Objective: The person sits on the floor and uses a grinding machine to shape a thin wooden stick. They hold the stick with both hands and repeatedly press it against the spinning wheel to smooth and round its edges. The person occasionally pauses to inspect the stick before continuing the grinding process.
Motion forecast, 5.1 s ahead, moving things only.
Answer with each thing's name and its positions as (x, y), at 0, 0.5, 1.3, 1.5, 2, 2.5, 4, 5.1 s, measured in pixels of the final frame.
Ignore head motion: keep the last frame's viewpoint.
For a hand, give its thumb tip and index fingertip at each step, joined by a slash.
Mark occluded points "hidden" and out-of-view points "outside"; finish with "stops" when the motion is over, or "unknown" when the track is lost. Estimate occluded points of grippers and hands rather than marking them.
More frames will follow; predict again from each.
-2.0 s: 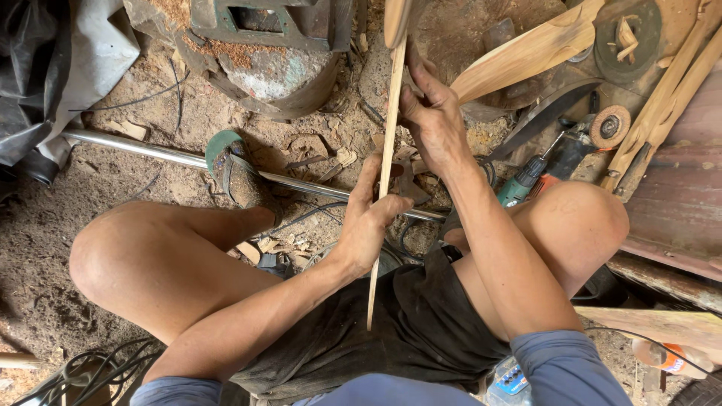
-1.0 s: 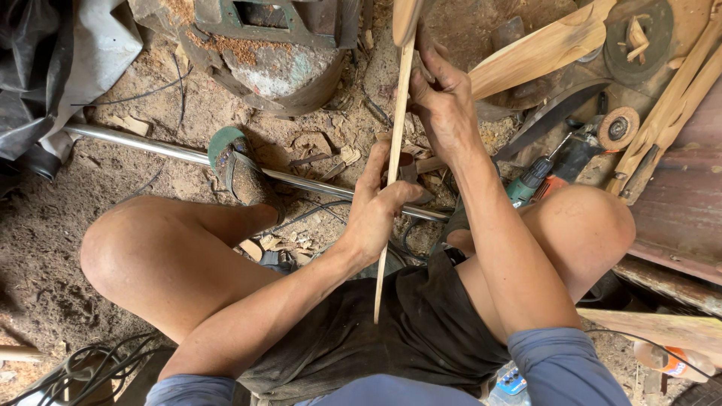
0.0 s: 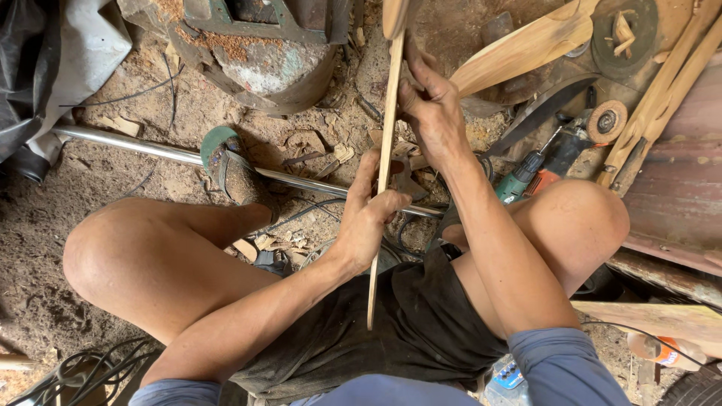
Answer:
flat blade-shaped wooden stick: (387, 144) (381, 163) (393, 122) (395, 117) (393, 121) (385, 151) (393, 135) (389, 136)
left hand: (405, 199)/(396, 147) (391, 230)/(385, 171) (411, 162)/(395, 110) (413, 154)/(394, 102) (411, 156)/(393, 105) (399, 202)/(393, 155) (404, 189)/(390, 134) (401, 192)/(392, 142)
right hand: (398, 86)/(390, 64) (393, 116)/(393, 75) (408, 46)/(403, 9) (408, 35)/(400, 0) (406, 42)/(400, 10) (399, 88)/(393, 64) (403, 68)/(413, 16) (396, 70)/(407, 21)

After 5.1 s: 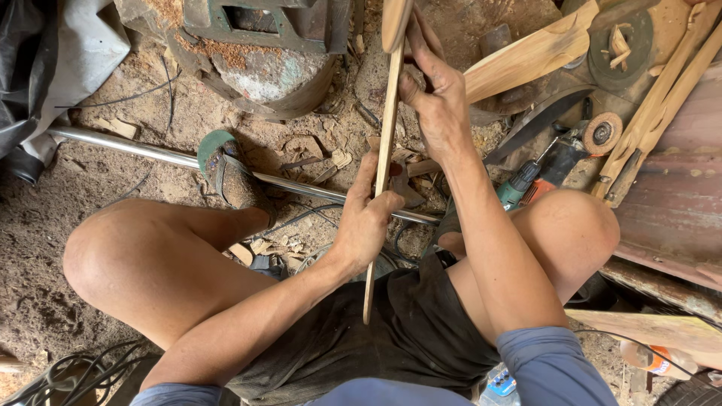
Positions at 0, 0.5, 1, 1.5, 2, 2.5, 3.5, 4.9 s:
flat blade-shaped wooden stick: (386, 144) (391, 127) (387, 138) (389, 171) (386, 166) (389, 141) (389, 132) (396, 157)
left hand: (398, 202)/(389, 150) (405, 171)/(389, 118) (401, 188)/(377, 132) (396, 229)/(378, 165) (398, 232)/(387, 170) (403, 189)/(387, 134) (406, 166)/(386, 114) (412, 217)/(381, 152)
right hand: (393, 77)/(405, 27) (402, 47)/(410, 1) (396, 63)/(401, 18) (402, 114)/(417, 56) (396, 107)/(409, 57) (401, 63)/(409, 14) (405, 38)/(406, 2) (411, 119)/(408, 76)

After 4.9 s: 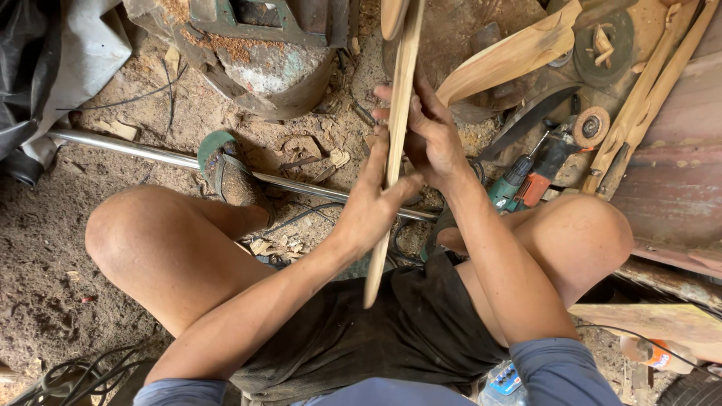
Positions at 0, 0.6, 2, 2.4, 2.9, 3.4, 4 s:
flat blade-shaped wooden stick: (397, 135) (390, 118) (385, 112) (390, 101) (391, 88) (383, 115) (387, 116)
left hand: (413, 188)/(383, 131) (402, 175)/(382, 133) (399, 167)/(381, 123) (405, 156)/(387, 112) (406, 137)/(394, 94) (397, 178)/(385, 132) (397, 197)/(390, 148)
right hand: (412, 100)/(408, 61) (402, 64)/(400, 26) (396, 57)/(400, 17) (405, 28)/outside (405, 10)/outside (394, 55)/(396, 18) (398, 92)/(395, 48)

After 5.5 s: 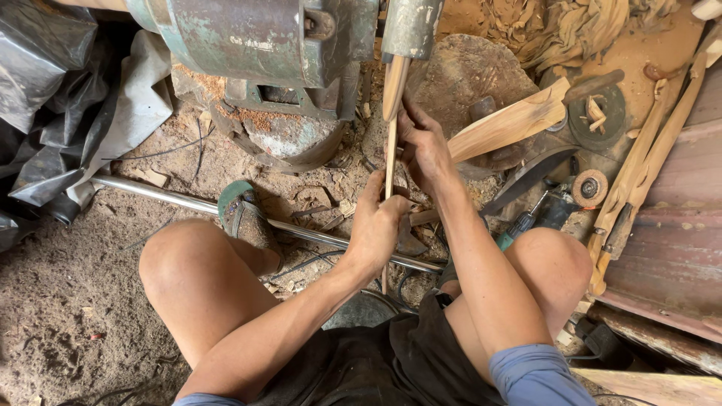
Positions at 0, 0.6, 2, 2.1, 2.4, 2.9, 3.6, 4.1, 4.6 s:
flat blade-shaped wooden stick: (391, 141) (389, 172) (399, 131) (399, 129) (399, 123) (396, 134) (385, 170) (384, 196) (382, 212)
left hand: (402, 207)/(396, 172) (397, 248)/(398, 218) (412, 165)/(406, 148) (412, 161)/(406, 146) (413, 151)/(406, 134) (409, 177)/(402, 157) (394, 241)/(392, 221) (392, 274)/(389, 248) (385, 298)/(382, 276)
right hand: (398, 113)/(398, 88) (396, 147)/(397, 114) (407, 78)/(403, 60) (407, 76)/(404, 59) (409, 70)/(403, 54) (405, 90)/(403, 72) (390, 143)/(389, 120) (389, 178)/(395, 144) (385, 202)/(391, 168)

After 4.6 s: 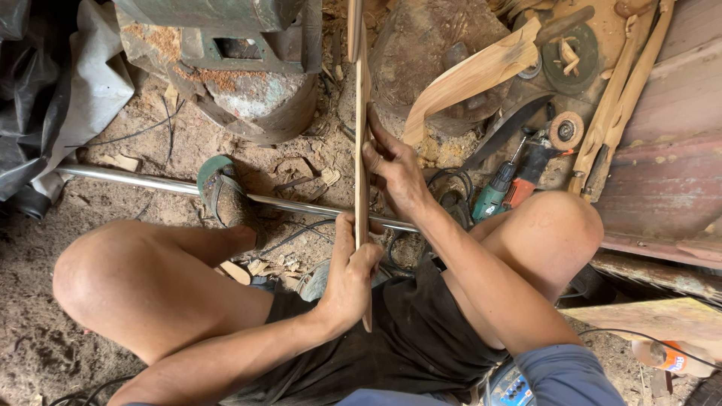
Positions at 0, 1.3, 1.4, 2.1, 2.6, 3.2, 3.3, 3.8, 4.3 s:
flat blade-shaped wooden stick: (362, 164) (455, 95) (458, 94) (414, 82) (379, 47) (371, 16) (372, 12) (367, 40) (367, 80)
left hand: (372, 249)/(367, 228) (414, 243)/(400, 168) (420, 242)/(400, 169) (461, 181)/(424, 123) (383, 122)/(377, 108) (378, 83)/(377, 74) (379, 81)/(380, 80) (378, 126)/(378, 116) (379, 185)/(376, 162)
right hand: (365, 153)/(370, 120) (473, 83)/(428, 59) (478, 81)/(434, 58) (432, 74)/(399, 75) (388, 40)/(371, 28) (378, 3)/(361, 9) (379, 7)/(361, 11) (373, 33)/(370, 15) (370, 93)/(367, 70)

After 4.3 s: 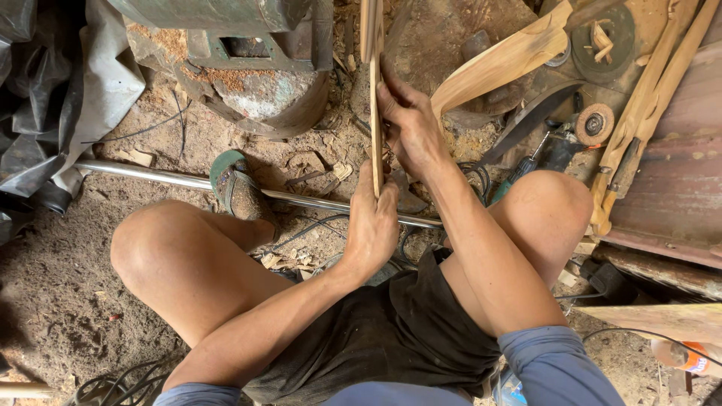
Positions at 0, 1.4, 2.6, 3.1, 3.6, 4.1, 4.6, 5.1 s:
flat blade-shaped wooden stick: (376, 79) (373, 144) (406, 124) (407, 113) (407, 158) (394, 163) (425, 163) (421, 153)
left hand: (388, 189)/(385, 164) (366, 251)/(383, 255) (402, 162)/(389, 127) (405, 148)/(385, 103) (402, 170)/(405, 154) (407, 163)/(401, 143) (405, 109)/(409, 107) (397, 102)/(399, 99)
right hand: (379, 93)/(376, 66) (376, 186)/(369, 151) (394, 136)/(391, 125) (393, 110)/(386, 100) (408, 184)/(401, 171) (380, 213)/(404, 154) (436, 141)/(446, 165) (428, 130)/(441, 152)

